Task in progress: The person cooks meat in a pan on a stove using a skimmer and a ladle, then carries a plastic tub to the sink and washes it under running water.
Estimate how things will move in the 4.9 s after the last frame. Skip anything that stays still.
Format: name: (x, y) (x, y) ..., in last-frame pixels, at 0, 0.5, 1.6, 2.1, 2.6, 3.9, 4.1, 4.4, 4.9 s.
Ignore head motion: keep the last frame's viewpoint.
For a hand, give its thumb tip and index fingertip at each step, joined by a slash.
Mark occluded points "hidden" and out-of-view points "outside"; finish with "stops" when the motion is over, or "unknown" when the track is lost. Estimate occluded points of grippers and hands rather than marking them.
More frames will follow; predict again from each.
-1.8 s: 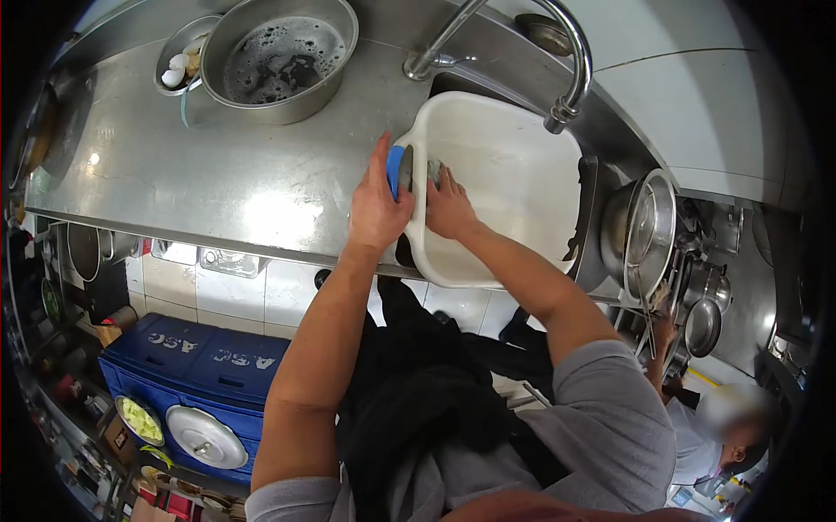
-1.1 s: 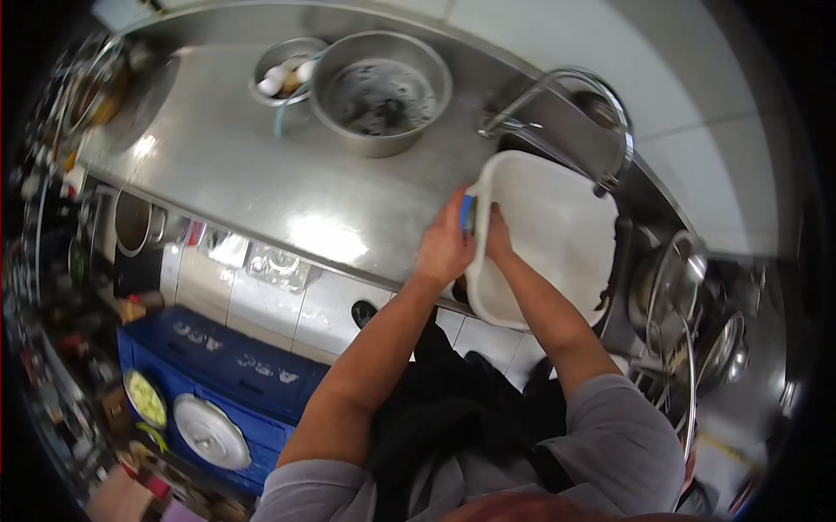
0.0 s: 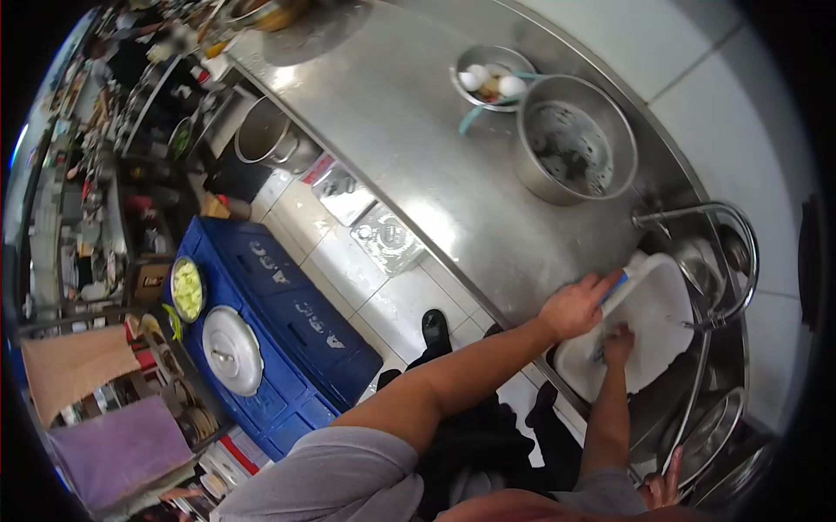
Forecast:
green scouring pad: (602, 350) hidden hidden hidden (597, 384) (622, 362) (636, 330) (596, 291) (624, 312)
left hand: (596, 308)/(616, 268) (592, 313)/(623, 273) (596, 314)/(617, 269) (597, 303)/(622, 267) (597, 303)/(626, 270) stops
right hand: (607, 335)/(614, 327) (610, 316)/(617, 305) (574, 299)/(588, 283) (638, 266)/(630, 258) (587, 380)/(588, 379) (625, 374)/(627, 357) (634, 333)/(640, 329) (597, 302)/(606, 292) (611, 312)/(616, 306)

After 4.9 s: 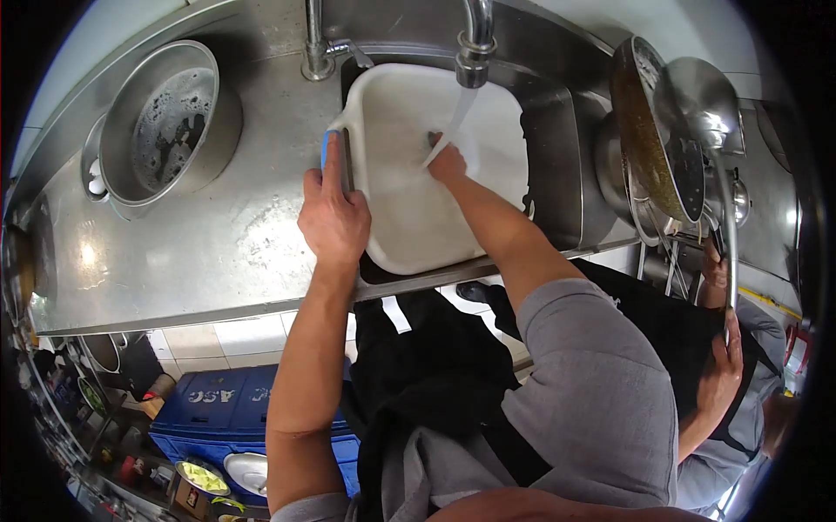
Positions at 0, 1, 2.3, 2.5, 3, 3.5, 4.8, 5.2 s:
white plastic tub with blue handle: (436, 167) (421, 164) (413, 162) (414, 163) (431, 164) (435, 169) (435, 174) (420, 179)
green scouring pad: (436, 140) hidden (460, 164) (444, 148) (392, 99) (389, 224) (411, 178) (423, 207)
left hand: (341, 199)/(332, 136) (342, 198)/(331, 134) (342, 196)/(332, 132) (343, 190)/(337, 131) (348, 182)/(352, 138) (347, 186)/(351, 143) (349, 185)/(356, 144) (346, 184)/(349, 147)
right hand: (422, 155)/(424, 143) (454, 122)/(459, 115) (463, 164)/(462, 156) (475, 137)/(478, 131) (380, 103)/(394, 89) (387, 232)/(374, 208) (415, 187)/(402, 171) (428, 221)/(416, 214)

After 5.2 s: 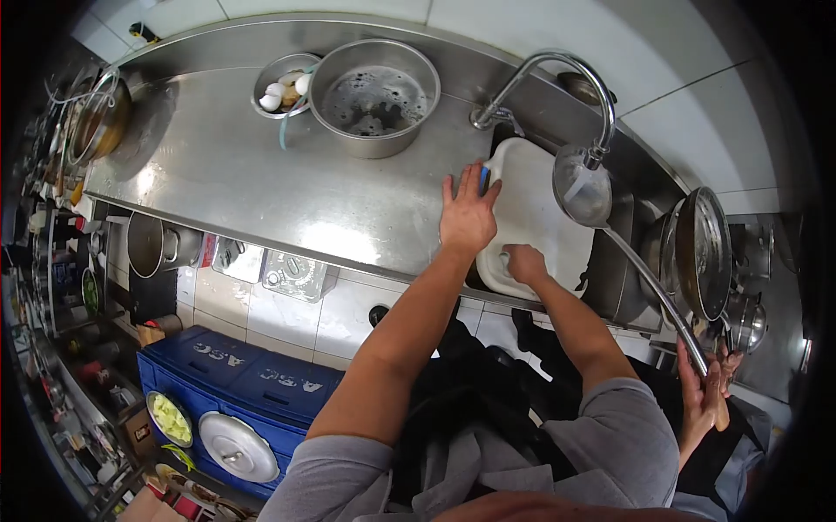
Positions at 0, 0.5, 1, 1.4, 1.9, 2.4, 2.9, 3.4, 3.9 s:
white plastic tub with blue handle: (536, 219) (539, 221) (544, 223) (544, 225) (541, 226) (545, 225) (557, 229) (549, 230) (583, 225)
green scouring pad: (506, 256) (394, 124) (373, 118) stops
right hand: (514, 262)/(505, 255) (416, 139)/(398, 111) (483, 218)/(476, 210) (519, 274)/(516, 271) (520, 273)/(517, 272) (519, 273)/(517, 271) (525, 179)/(522, 177) (585, 248)/(592, 243) (569, 259)/(573, 256)

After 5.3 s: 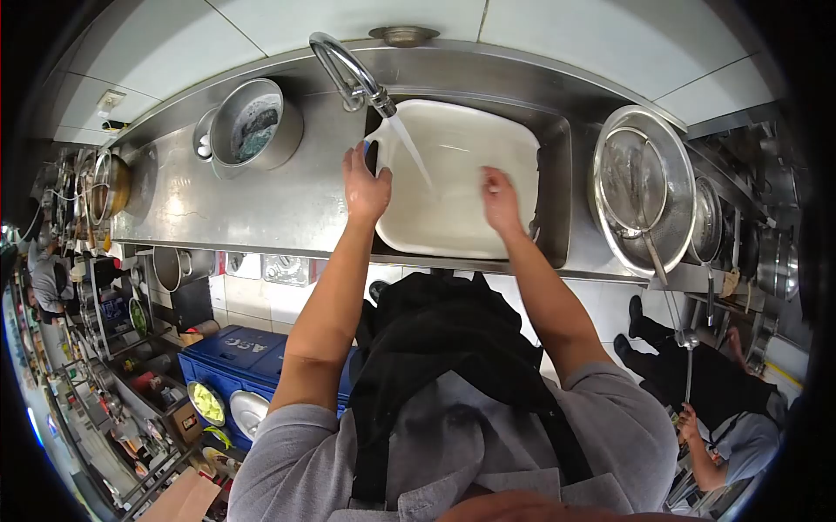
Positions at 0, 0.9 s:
white plastic tub with blue handle: (455, 179) (434, 178)
left hand: (384, 168)/(358, 142) (420, 140)/(421, 147)
right hand: (484, 182)/(486, 169) (430, 142)/(413, 144)

